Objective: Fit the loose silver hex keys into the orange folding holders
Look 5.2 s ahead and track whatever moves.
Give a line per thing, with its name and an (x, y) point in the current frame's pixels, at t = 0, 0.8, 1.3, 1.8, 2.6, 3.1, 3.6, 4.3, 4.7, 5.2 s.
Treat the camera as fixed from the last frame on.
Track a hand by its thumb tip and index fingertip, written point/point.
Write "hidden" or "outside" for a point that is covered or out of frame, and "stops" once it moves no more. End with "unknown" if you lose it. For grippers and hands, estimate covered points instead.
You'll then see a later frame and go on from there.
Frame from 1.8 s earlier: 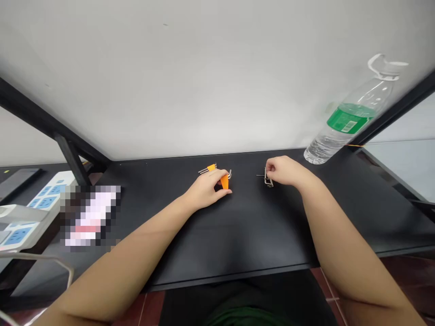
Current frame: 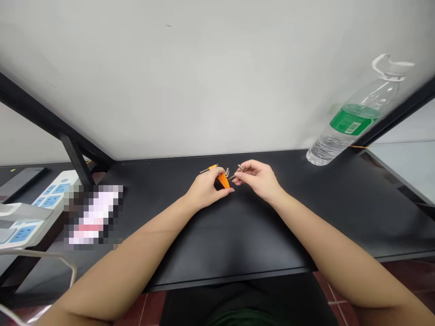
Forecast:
orange hex key holder: (224, 180) (224, 180) (229, 196) (229, 201) (234, 199) (233, 185) (232, 186) (233, 189) (231, 188) (228, 183)
silver hex key: (236, 173) (235, 175) (237, 190) (234, 196) (240, 191) (237, 177) (236, 179) (237, 180) (235, 180) hidden
silver hex key: hidden (275, 182) (275, 182) (275, 182) (268, 180) (260, 176) (243, 184) (240, 184) (238, 186) (234, 179)
thin silver hex key: hidden hidden hidden hidden hidden hidden hidden hidden (272, 191) (266, 180)
left hand: (231, 190)/(224, 174) (231, 188)/(225, 175) (236, 203)/(230, 188) (236, 210)/(229, 194) (244, 209)/(237, 190) (241, 194)/(233, 179) (239, 194)/(232, 180) (241, 197)/(234, 181) (241, 197)/(232, 181) (238, 191)/(228, 178)
right hand: (235, 173)/(239, 172) (230, 175)/(239, 177) (235, 179)/(240, 190) (233, 190)/(236, 199) (273, 184)/(270, 186) (261, 182)/(265, 182) (248, 179)/(252, 183) (242, 184)/(247, 188) (260, 173)/(263, 177) (277, 183)/(273, 182)

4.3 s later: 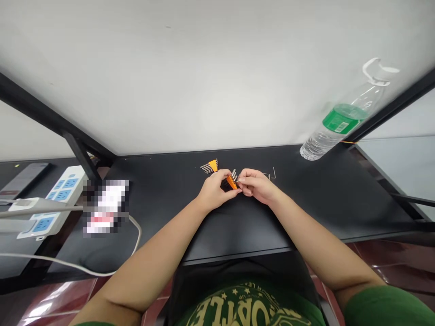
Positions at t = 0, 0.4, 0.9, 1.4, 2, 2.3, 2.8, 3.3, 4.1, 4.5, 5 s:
thin silver hex key: hidden (266, 185) (261, 174) (265, 180) (243, 181) (243, 181) (244, 183) (238, 184) (235, 181) hidden hidden
small silver hex key: hidden hidden hidden (255, 177) hidden hidden hidden hidden (249, 185) (243, 183) (240, 181)
right hand: (239, 180)/(243, 182) (256, 169)/(258, 172) (271, 177)/(268, 176) (272, 187)/(273, 188) (252, 181)/(247, 185) (252, 181)/(245, 185) (251, 182)/(243, 186) (241, 186)/(234, 187) (252, 185)/(251, 187) (244, 184)/(245, 183) (241, 177)/(242, 176)

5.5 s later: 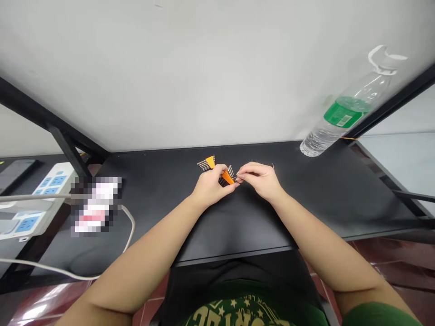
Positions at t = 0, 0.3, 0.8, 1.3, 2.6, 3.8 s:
thin silver hex key: (274, 167) (274, 167) (274, 167) (275, 169) (240, 179) (241, 178)
right hand: (239, 175)/(239, 177) (240, 176)/(239, 178) (238, 180)/(231, 181) (277, 170)/(279, 171) (250, 175)/(241, 180) (251, 176)/(241, 181)

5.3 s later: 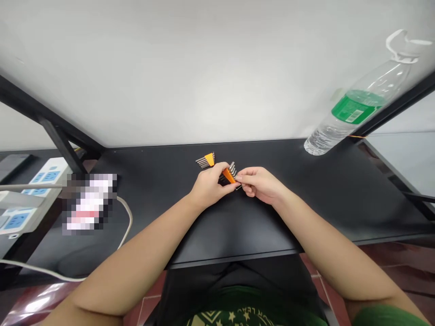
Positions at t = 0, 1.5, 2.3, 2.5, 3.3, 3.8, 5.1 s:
small silver hex key: (239, 187) (239, 187) (242, 191) (241, 180) (238, 174) (232, 175) hidden
right hand: (236, 177)/(239, 181) (245, 171)/(249, 174) (249, 192)/(249, 197) (248, 187)/(247, 190) (239, 172)/(240, 170) (236, 175)/(231, 171) (235, 177)/(235, 173)

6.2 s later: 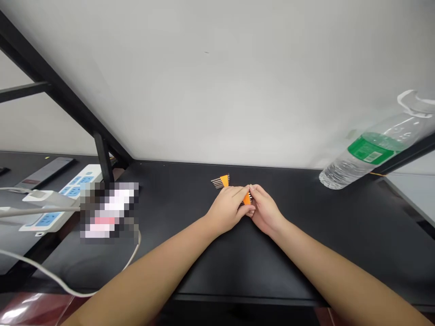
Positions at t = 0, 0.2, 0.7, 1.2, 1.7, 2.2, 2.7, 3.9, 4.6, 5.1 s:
bunch of silver hex keys: (251, 196) (254, 194) (254, 197) (278, 181) (273, 191) (273, 196) stops
large silver hex key: hidden hidden hidden hidden hidden (269, 183) (271, 182) (255, 184) (248, 186) (247, 185)
silver hex key: hidden hidden hidden hidden hidden hidden hidden hidden (268, 186) (267, 174)
left hand: (253, 205)/(255, 189) (254, 207)/(255, 187) (255, 208)/(251, 194) (249, 205)/(242, 195) (253, 210)/(246, 201) (252, 211)/(247, 199) (251, 209)/(248, 189) (252, 206)/(247, 184) stops
right hand: (249, 185)/(250, 194) (252, 184)/(251, 192) (251, 182)/(255, 193) (269, 176)/(279, 181) (274, 175)/(275, 180) (277, 181)/(272, 180) (277, 185)/(275, 189) (259, 185)/(261, 179) (274, 187)/(272, 189) (268, 181)/(269, 174)

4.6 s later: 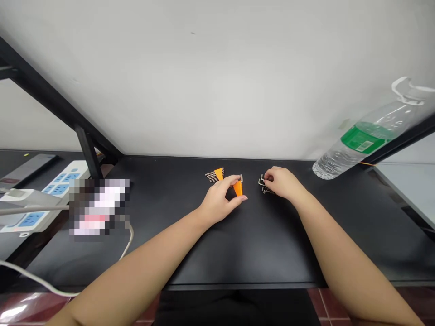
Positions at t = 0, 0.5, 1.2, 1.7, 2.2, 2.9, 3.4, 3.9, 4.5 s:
silver hex key: (262, 178) (260, 166) (248, 177) (242, 181) stops
silver hex key: hidden (263, 184) hidden hidden (261, 181) (252, 179) stops
right hand: (268, 179)/(266, 181) (261, 172)/(263, 166) (249, 178)/(251, 172) (245, 186)/(238, 176) (266, 185)/(266, 187) (250, 181)/(254, 180) (246, 182)/(250, 182) (247, 181)/(252, 182) (246, 183)/(252, 186)

